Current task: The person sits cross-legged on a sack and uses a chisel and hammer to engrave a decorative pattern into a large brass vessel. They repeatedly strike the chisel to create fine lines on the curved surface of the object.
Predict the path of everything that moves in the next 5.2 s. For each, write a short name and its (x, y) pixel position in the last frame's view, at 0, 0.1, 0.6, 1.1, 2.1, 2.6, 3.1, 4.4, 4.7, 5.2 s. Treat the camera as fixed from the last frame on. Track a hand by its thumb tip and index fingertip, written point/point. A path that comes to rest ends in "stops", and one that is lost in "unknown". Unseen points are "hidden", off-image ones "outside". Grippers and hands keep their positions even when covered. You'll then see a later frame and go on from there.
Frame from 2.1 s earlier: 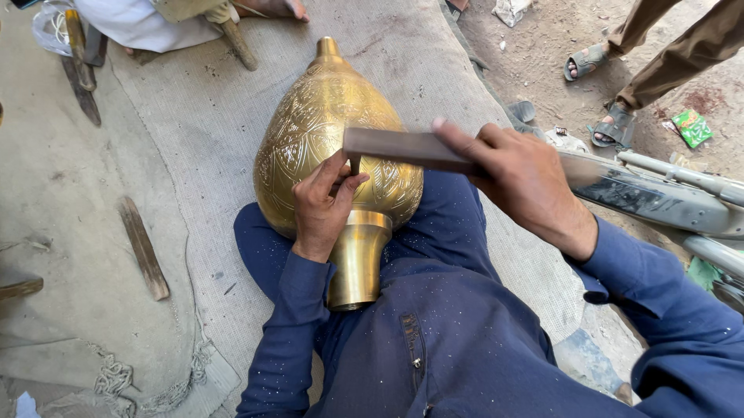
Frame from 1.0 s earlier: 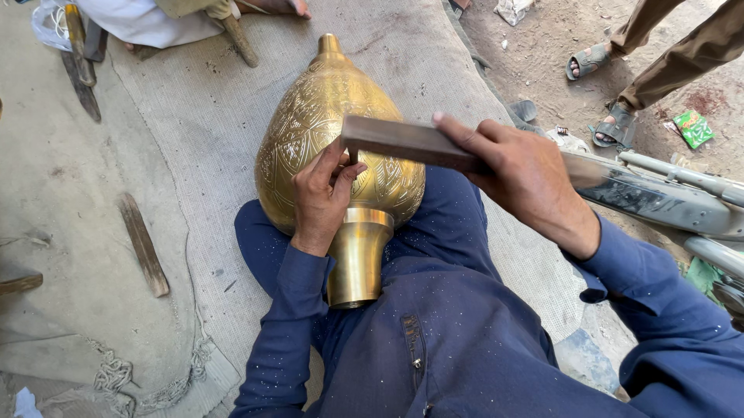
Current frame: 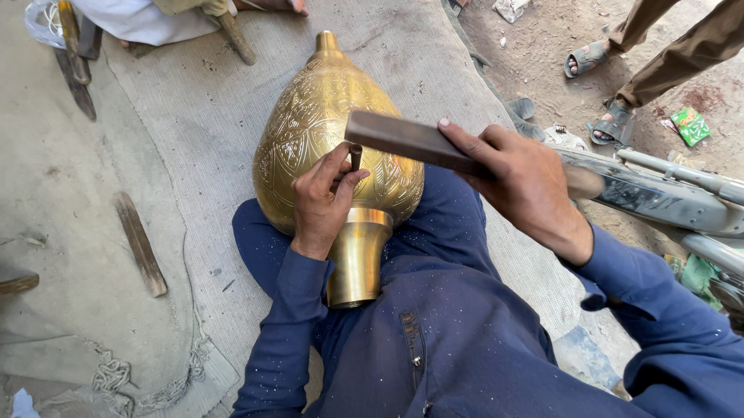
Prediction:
small metal chisel: (355, 158) (354, 160) (354, 169) (341, 163) (355, 167) (356, 173) (356, 179) (393, 234) (388, 233) (381, 231)
flat wooden mallet stick: (467, 156) (464, 142) (466, 153) (473, 162) (452, 167) (445, 173) (445, 181) (431, 149) (429, 152) (428, 157)
left hand: (366, 171)/(351, 141) (366, 172)/(351, 143) (366, 176)/(353, 153) (355, 169)/(340, 146) (365, 175)/(355, 148) (366, 179)/(353, 160) (367, 183)/(356, 166) (402, 249)/(393, 219) (396, 246)/(387, 217) (388, 245)/(379, 216)
right hand: (453, 183)/(443, 121) (449, 182)/(455, 112) (461, 191)/(454, 124) (463, 184)/(461, 126) (437, 192)/(425, 126) (433, 201)/(426, 136) (433, 204)/(426, 144) (408, 164)/(420, 139) (405, 168)/(420, 138) (400, 170)/(421, 135)

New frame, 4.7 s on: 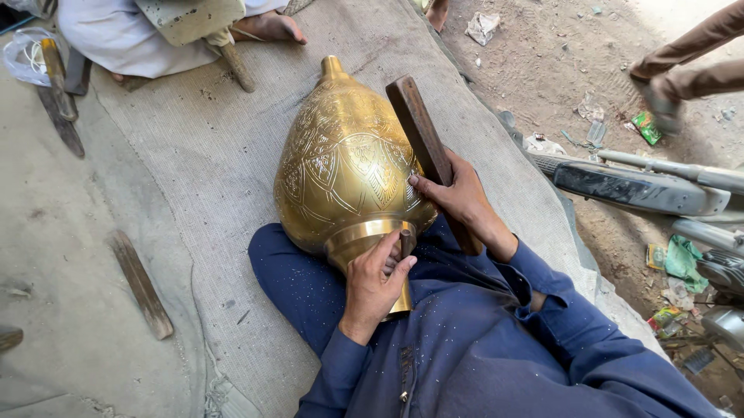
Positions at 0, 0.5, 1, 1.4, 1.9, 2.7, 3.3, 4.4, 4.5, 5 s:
small metal chisel: (405, 245) (395, 244) (384, 243) (377, 236) (323, 272) (332, 284) (275, 258) (345, 152) stops
flat wooden mallet stick: (434, 164) (433, 169) (429, 172) (422, 163) (433, 164) (458, 193) (464, 200) (453, 111) (450, 121) (427, 122)
left hand: (414, 258)/(402, 229) (404, 257)/(391, 230) (394, 255)/(383, 228) (388, 248)/(377, 221) (321, 260)/(330, 256) (338, 279)/(353, 278) (283, 252)/(273, 244) (357, 164)/(341, 126) (356, 165)/(342, 129) (356, 170)/(339, 134)
right hand: (413, 181)/(422, 152) (409, 183)/(423, 149) (401, 181)/(417, 147) (392, 173)/(407, 139) (408, 171)/(410, 153) (436, 182)/(441, 191) (438, 213)/(446, 193) (449, 148)/(439, 86) (442, 143)/(425, 91) (425, 146)/(401, 97)

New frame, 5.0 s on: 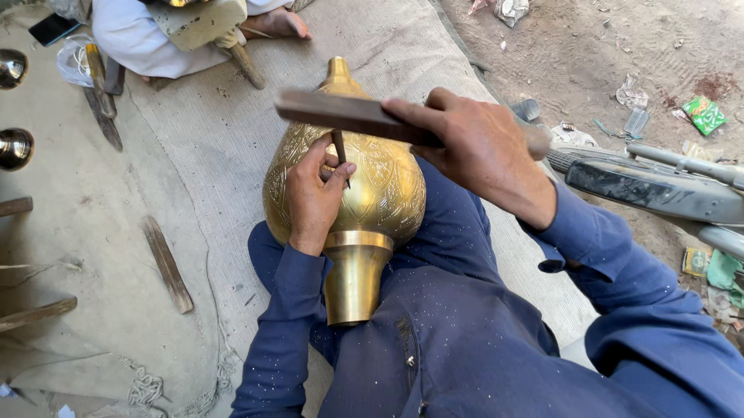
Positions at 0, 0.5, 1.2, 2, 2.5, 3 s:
small metal chisel: (342, 154) (341, 157) (342, 162) (345, 171) (345, 177) (346, 182)
flat wooden mallet stick: (412, 124) (395, 111) (400, 122) (402, 149) (416, 158) (416, 166)
left hand: (353, 167)/(337, 131) (354, 170)/(332, 136) (357, 174)/(336, 142) (357, 180)/(337, 153) (359, 181)/(340, 161) (359, 187)/(338, 166)
right hand: (411, 147)/(384, 100) (408, 139)/(383, 86) (411, 150)/(387, 98) (418, 179)/(388, 126) (420, 180)/(388, 130) (421, 193)/(390, 142)

